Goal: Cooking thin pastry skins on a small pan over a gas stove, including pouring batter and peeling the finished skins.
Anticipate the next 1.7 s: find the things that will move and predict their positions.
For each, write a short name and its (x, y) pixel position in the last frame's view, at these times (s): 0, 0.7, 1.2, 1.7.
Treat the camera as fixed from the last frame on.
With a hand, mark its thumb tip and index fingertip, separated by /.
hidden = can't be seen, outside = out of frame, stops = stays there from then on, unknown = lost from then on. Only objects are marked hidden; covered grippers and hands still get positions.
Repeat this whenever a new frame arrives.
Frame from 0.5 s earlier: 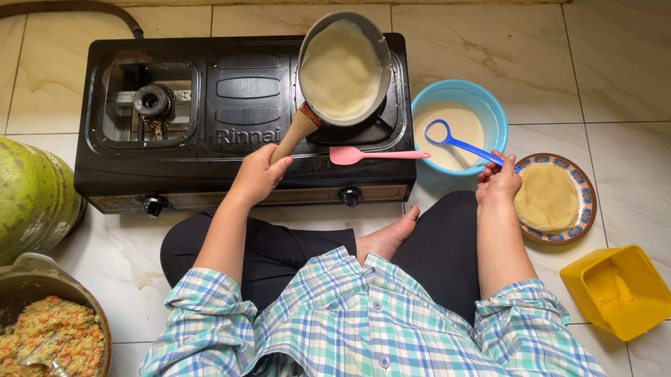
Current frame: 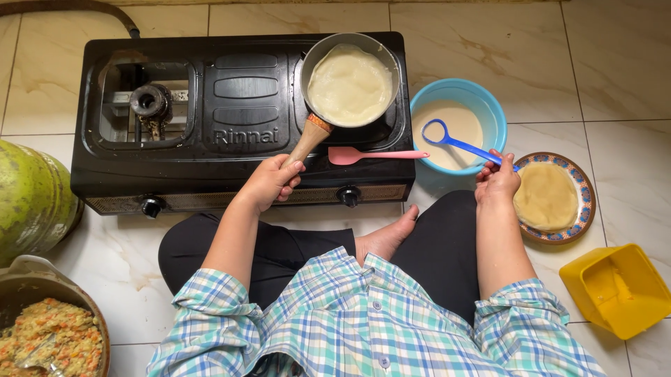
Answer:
left hand: (301, 162)/(301, 166) (297, 157)/(297, 165) (283, 149)/(285, 156) (236, 169)/(238, 163)
right hand: (516, 155)/(495, 151) (515, 155)/(498, 152) (518, 158)/(505, 155) (524, 164)/(529, 170)

